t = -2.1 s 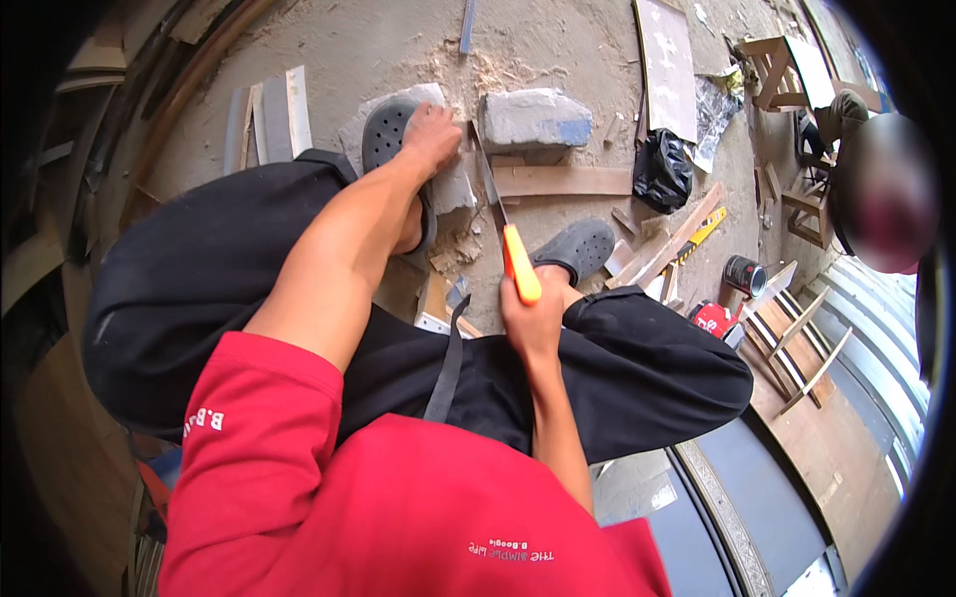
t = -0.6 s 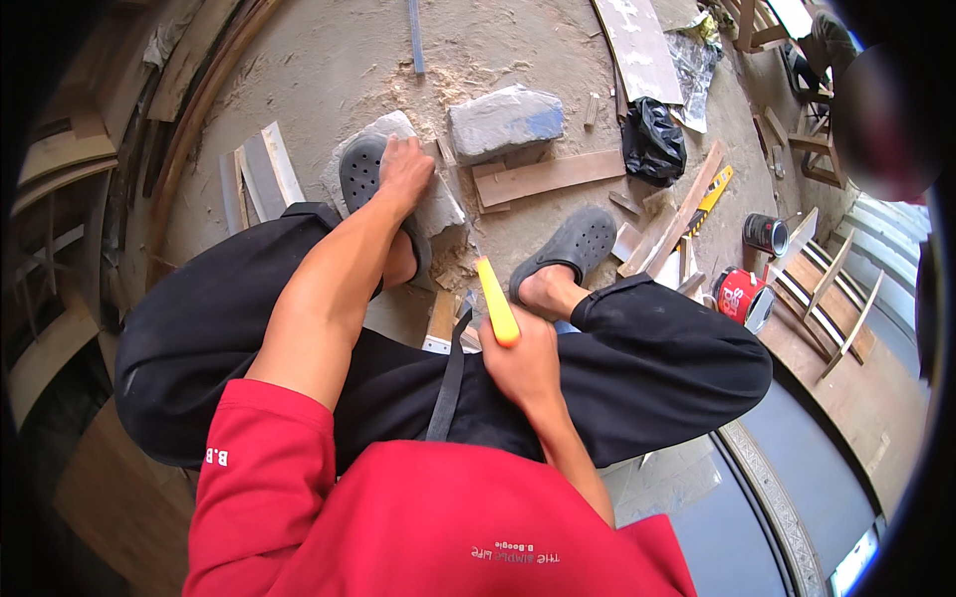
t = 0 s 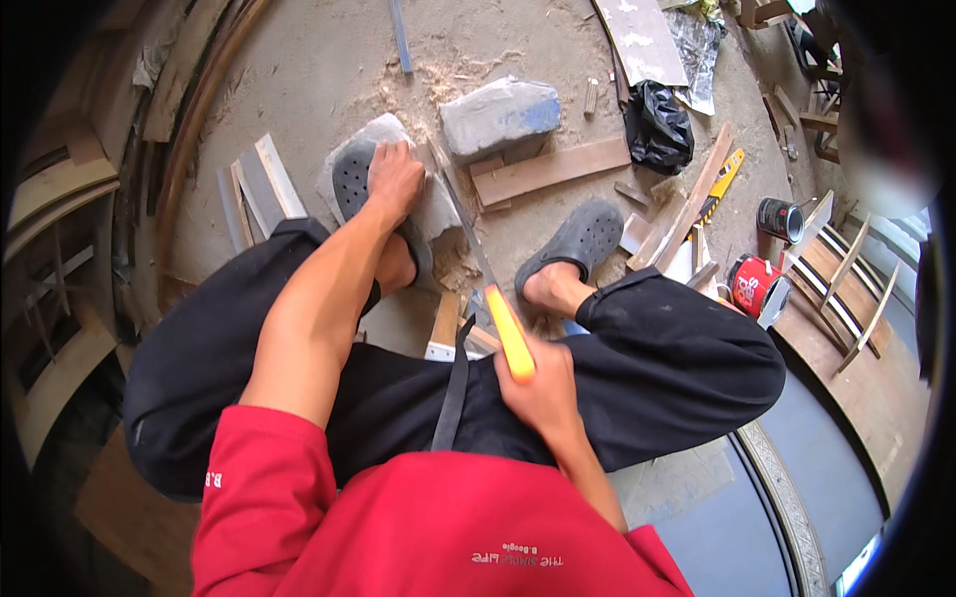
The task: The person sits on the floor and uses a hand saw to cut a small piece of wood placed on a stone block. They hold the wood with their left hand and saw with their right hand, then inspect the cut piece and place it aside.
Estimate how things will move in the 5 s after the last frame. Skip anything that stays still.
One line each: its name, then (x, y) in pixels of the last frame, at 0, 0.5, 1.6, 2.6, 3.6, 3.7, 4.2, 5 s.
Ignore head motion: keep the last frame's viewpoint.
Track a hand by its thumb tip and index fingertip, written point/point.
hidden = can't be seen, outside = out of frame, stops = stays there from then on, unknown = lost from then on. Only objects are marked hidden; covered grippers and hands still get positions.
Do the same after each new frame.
hand saw with yellow-orange handle: (484, 272) (482, 243) (489, 254) (499, 267) (492, 272) (484, 248) (468, 221) (624, 290)
left hand: (418, 172)/(409, 162) (429, 171)/(412, 146) (426, 164)/(418, 154) (430, 165)/(428, 163) (431, 166)/(429, 162) (428, 160)/(428, 158) (429, 170)/(427, 164) (498, 203)/(498, 162)
right hand: (501, 348)/(507, 345) (502, 320)/(511, 320) (512, 325)/(519, 330) (519, 333)/(526, 337) (512, 348)/(520, 350) (509, 323)/(516, 324) (489, 281)/(498, 289) (621, 376)/(614, 386)

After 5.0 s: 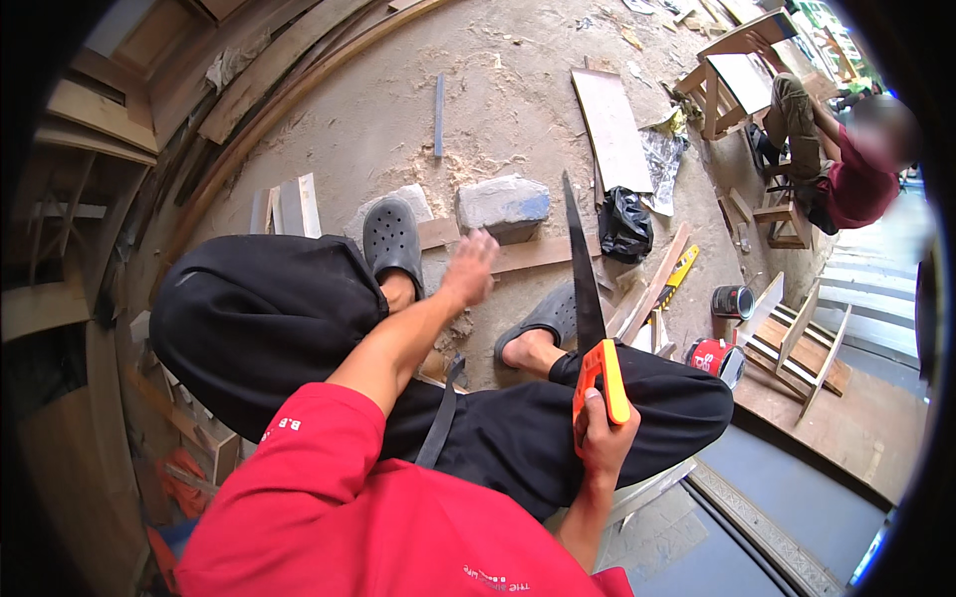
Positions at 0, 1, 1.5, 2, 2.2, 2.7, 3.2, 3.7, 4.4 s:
hand saw with yellow-orange handle: (592, 321) (483, 295) (479, 300) (476, 300) (475, 298) (484, 310) (474, 291) stops
left hand: (487, 280)/(492, 245) (435, 250)/(432, 230) (434, 237)/(435, 237) (436, 240)/(436, 239) (437, 239)/(439, 239) (441, 250)/(436, 239) (436, 250)/(425, 234) stops
right hand: (592, 392)/(586, 404) (498, 347)/(502, 354) (495, 357)/(502, 361) (492, 356)/(499, 360) (491, 356)/(496, 362) (494, 364)/(502, 373) (481, 347)/(488, 351) (480, 348)/(488, 344) (488, 350)/(495, 346)

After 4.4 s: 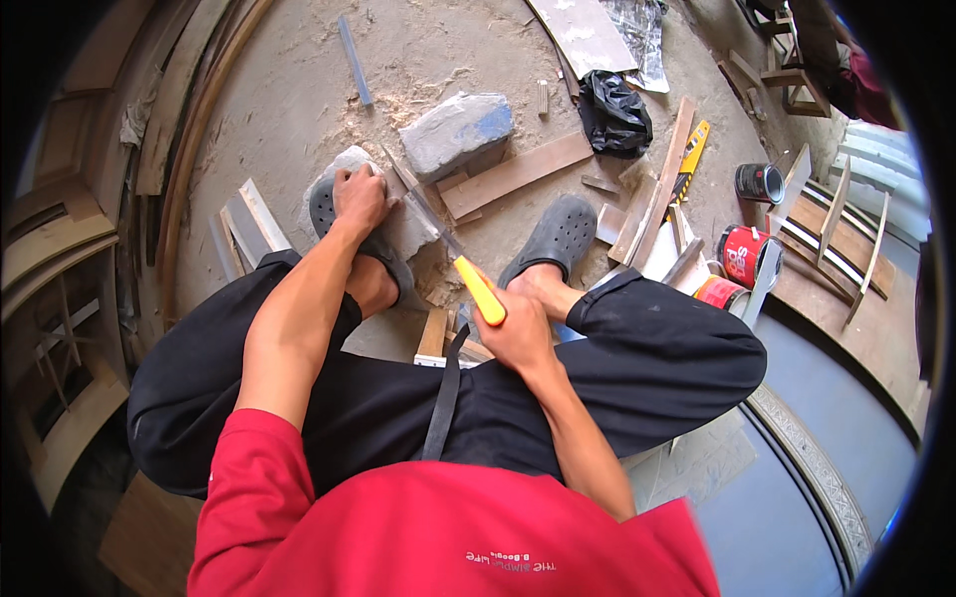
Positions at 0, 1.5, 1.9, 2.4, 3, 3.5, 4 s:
hand saw with yellow-orange handle: (450, 245) (456, 255) (456, 251) (450, 243) (456, 241) (457, 248) (473, 273)
right hand: (476, 315)/(485, 305) (487, 317)/(497, 321) (489, 317)/(497, 314) (484, 316)/(485, 296) (489, 312)/(493, 299) (486, 315)/(489, 300) (495, 328)/(503, 326)

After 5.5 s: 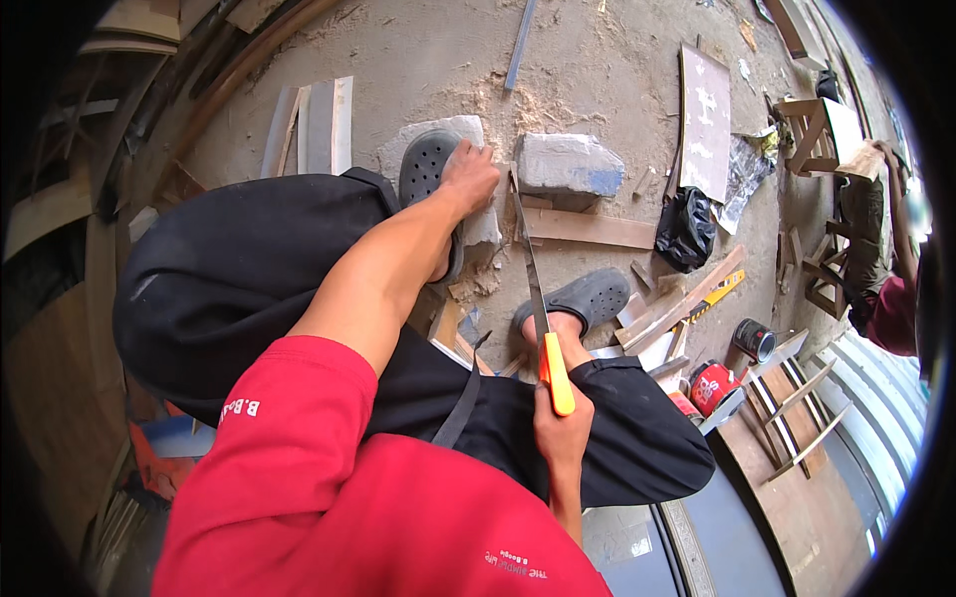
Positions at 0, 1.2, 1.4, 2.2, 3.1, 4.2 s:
hand saw with yellow-orange handle: (539, 310) (537, 298) (532, 259) (528, 263) (543, 293) (528, 266)
right hand: (542, 370)/(544, 357) (540, 360)/(540, 355) (536, 337)/(537, 336) (532, 341)/(534, 335) (546, 349)/(549, 346) (522, 326)/(525, 336)

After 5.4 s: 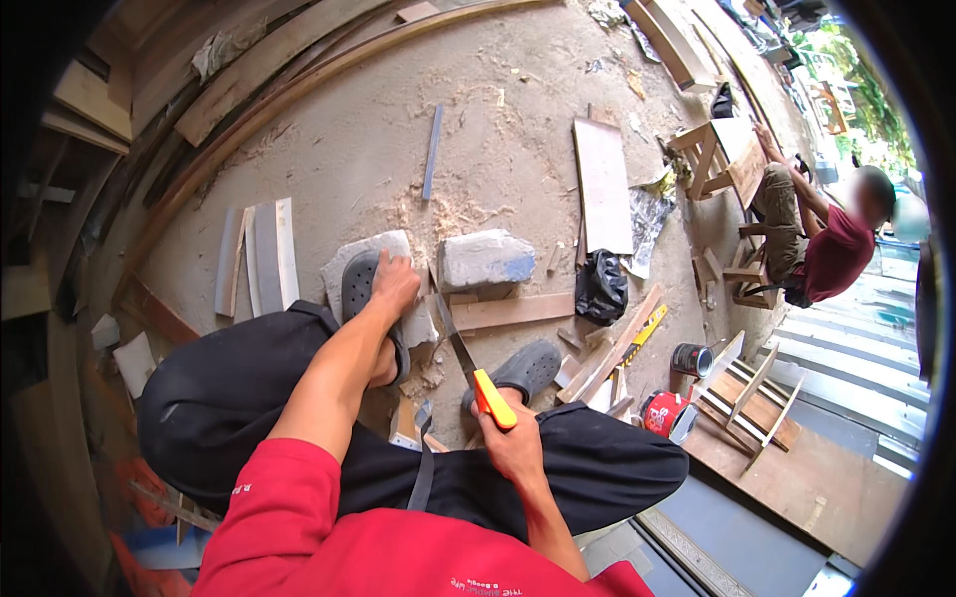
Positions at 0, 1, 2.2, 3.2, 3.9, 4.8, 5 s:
hand saw with yellow-orange handle: (466, 361) (455, 343) (470, 389) (459, 348) (469, 375) (536, 360) (544, 352)
left hand: (416, 298)/(408, 278) (414, 295)/(407, 275) (411, 287)/(407, 276) (410, 286)/(406, 274) (414, 291)/(406, 276) (429, 295)/(427, 269) (423, 284)/(419, 285)
right hand: (480, 409)/(485, 413) (466, 402)/(471, 404) (480, 435)/(484, 442) (472, 408)/(475, 411) (477, 426)/(479, 426) (535, 419)/(537, 412) (535, 410)/(536, 407)

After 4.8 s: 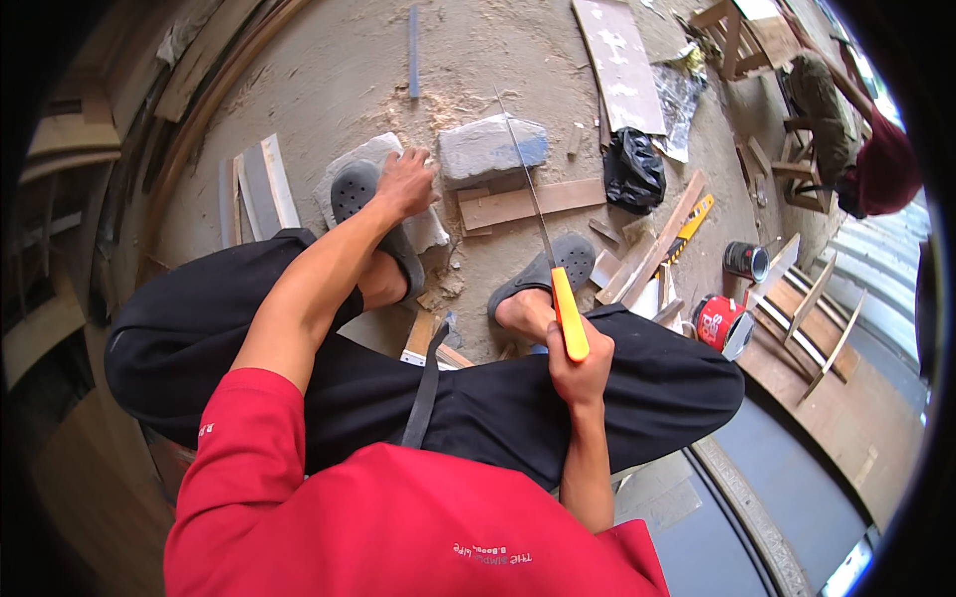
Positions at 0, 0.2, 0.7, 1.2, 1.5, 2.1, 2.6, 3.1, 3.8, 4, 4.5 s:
hand saw with yellow-orange handle: (550, 251) (556, 239) (520, 224) (505, 215) (486, 211) (360, 225) (516, 177) (665, 217) (659, 198) (645, 183) (503, 141)
small wood piece with one white face: (432, 182) (418, 183) (387, 185) (390, 210) (376, 195) (276, 189) (391, 211) (500, 217) (500, 210) (494, 210) (409, 199)
long brown wood strip: (533, 201) (533, 201) (533, 201) (533, 201) (533, 201) (533, 201) (533, 201) (533, 201) (544, 197) (536, 200) (452, 176)
left hand: (434, 197)/(429, 171) (427, 188)/(423, 189) (421, 155)/(419, 157) (405, 210)/(381, 156) (402, 230)/(391, 178) (261, 188)/(263, 191) (352, 192)/(365, 211) (487, 231)/(465, 207) (477, 225)/(483, 197) (471, 228)/(474, 202) (393, 222)/(392, 195)
right hand: (554, 324)/(558, 315) (551, 313)/(554, 309) (517, 299)/(520, 300) (506, 286)/(507, 291) (496, 284)/(500, 291) (405, 298)/(416, 295) (525, 260)/(533, 267) (655, 290)/(657, 287) (650, 256)/(650, 255) (640, 248)/(639, 249) (519, 207)/(533, 202)

